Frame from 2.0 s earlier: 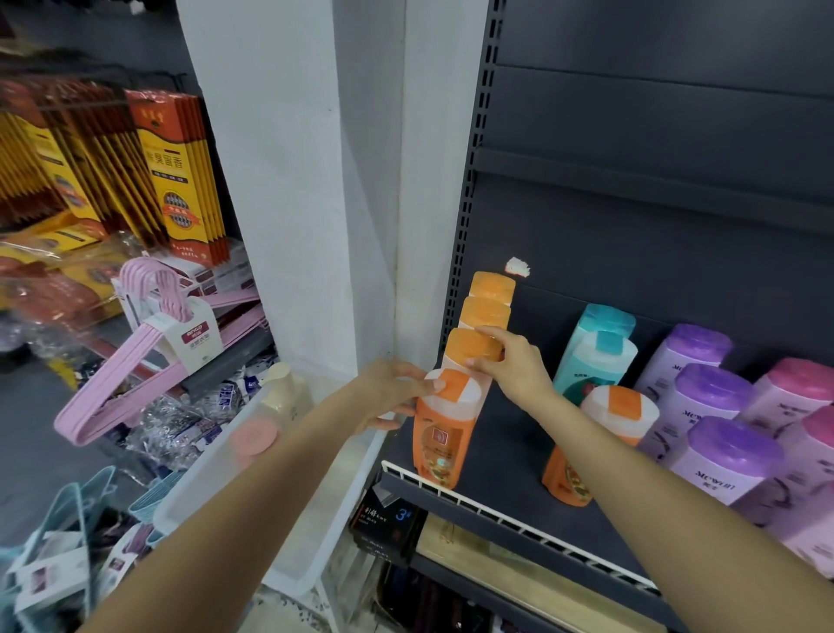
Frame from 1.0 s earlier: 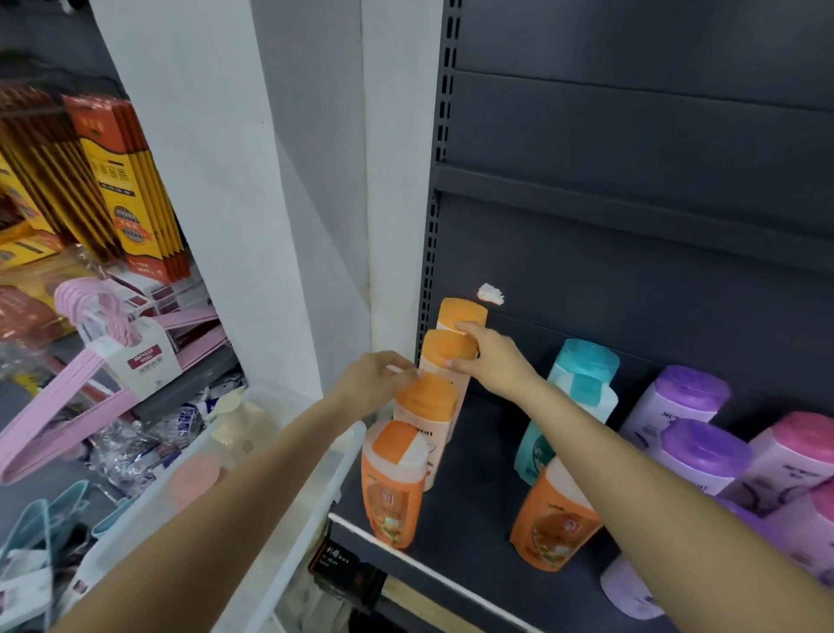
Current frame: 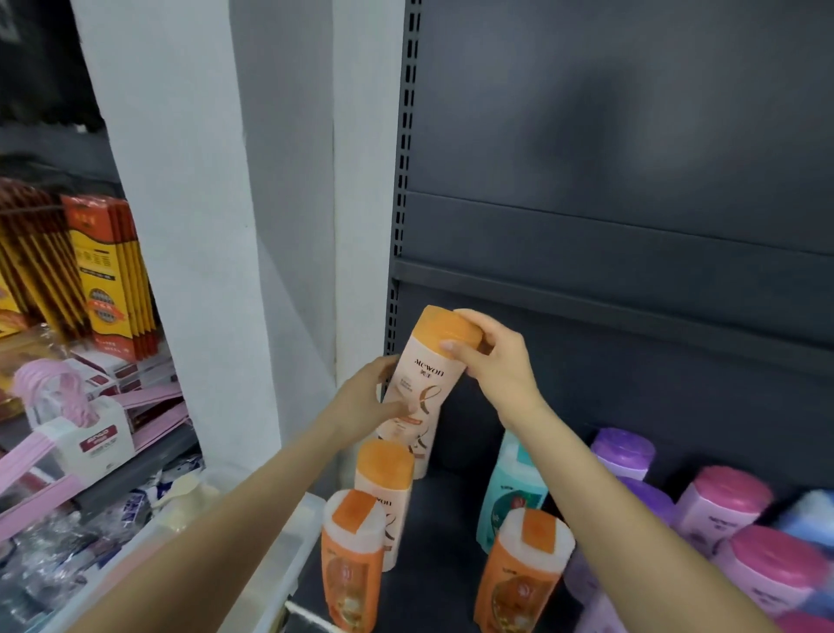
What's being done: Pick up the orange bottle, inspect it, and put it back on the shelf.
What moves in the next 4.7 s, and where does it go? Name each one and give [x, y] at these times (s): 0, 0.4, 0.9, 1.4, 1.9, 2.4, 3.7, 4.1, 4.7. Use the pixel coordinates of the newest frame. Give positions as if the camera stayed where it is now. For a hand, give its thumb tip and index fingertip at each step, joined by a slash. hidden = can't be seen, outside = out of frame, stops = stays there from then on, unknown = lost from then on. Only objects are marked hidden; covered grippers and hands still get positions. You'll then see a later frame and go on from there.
peach shampoo bottle with orange cap: [424, 376] [442, 344] [444, 347] [436, 351] [432, 351] [442, 350] [404, 427] [404, 435] [408, 444]
left hand: [414, 405]/[404, 359] [423, 376]/[409, 333] [414, 389]/[410, 327] [399, 398]/[386, 335] [393, 395]/[380, 329] [404, 389]/[414, 330] [387, 445]/[385, 448] [388, 443]/[388, 448] [393, 388]/[389, 391]
right hand: [442, 342]/[451, 311] [472, 324]/[481, 298] [487, 327]/[496, 296] [481, 369]/[486, 304] [477, 369]/[489, 309] [469, 331]/[500, 311] [400, 417]/[423, 393] [398, 429]/[420, 408] [441, 386]/[449, 369]

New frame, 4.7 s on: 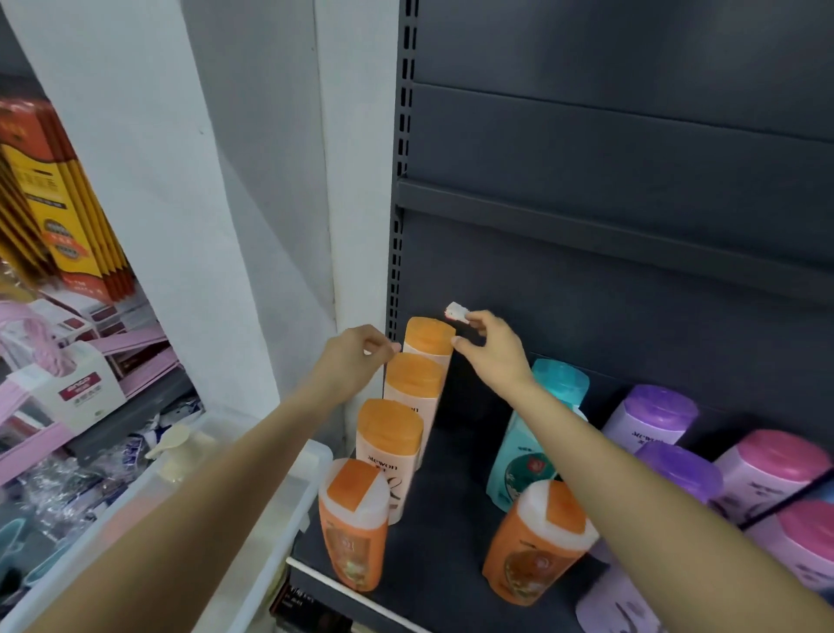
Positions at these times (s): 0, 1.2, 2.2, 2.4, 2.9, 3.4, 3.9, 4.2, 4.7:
peach shampoo bottle with orange cap: [427, 347] [472, 303] [552, 274] [534, 288] [504, 263] [499, 294] [474, 290] [479, 271] [453, 318]
left hand: [397, 340]/[393, 342] [440, 328]/[423, 284] [486, 320]/[490, 245] [472, 340]/[478, 264] [442, 309]/[428, 229] [457, 363]/[458, 285] [434, 329]/[442, 271] [426, 308]/[415, 256] [406, 350]/[404, 350]
right hand: [453, 337]/[462, 317] [482, 261]/[493, 219] [608, 225]/[625, 204] [608, 245]/[624, 200] [573, 288]/[579, 218] [536, 253]/[563, 200] [528, 263]/[550, 225] [508, 245]/[550, 204] [456, 292]/[481, 262]

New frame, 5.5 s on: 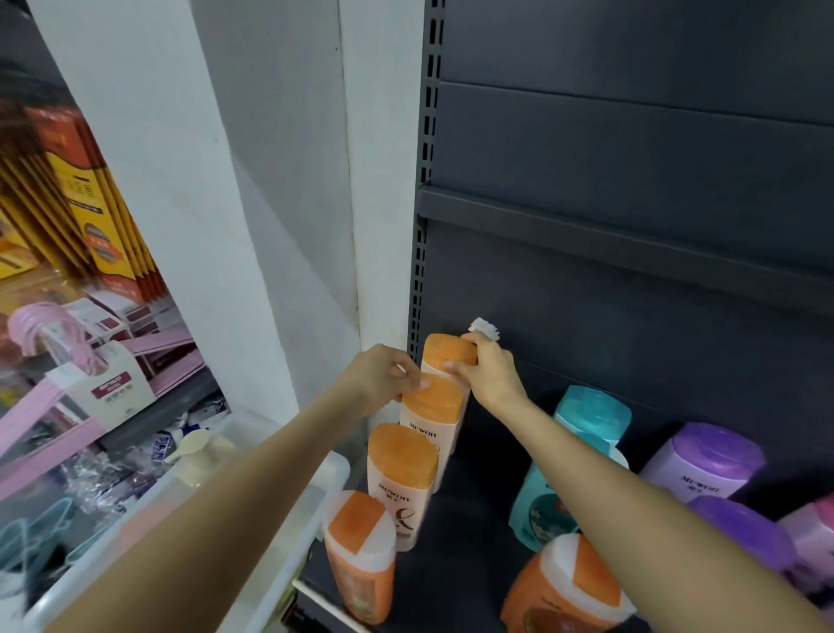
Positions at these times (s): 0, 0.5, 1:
left hand: [432, 378]/[422, 378] [431, 376]/[422, 372] [419, 361]/[410, 348]

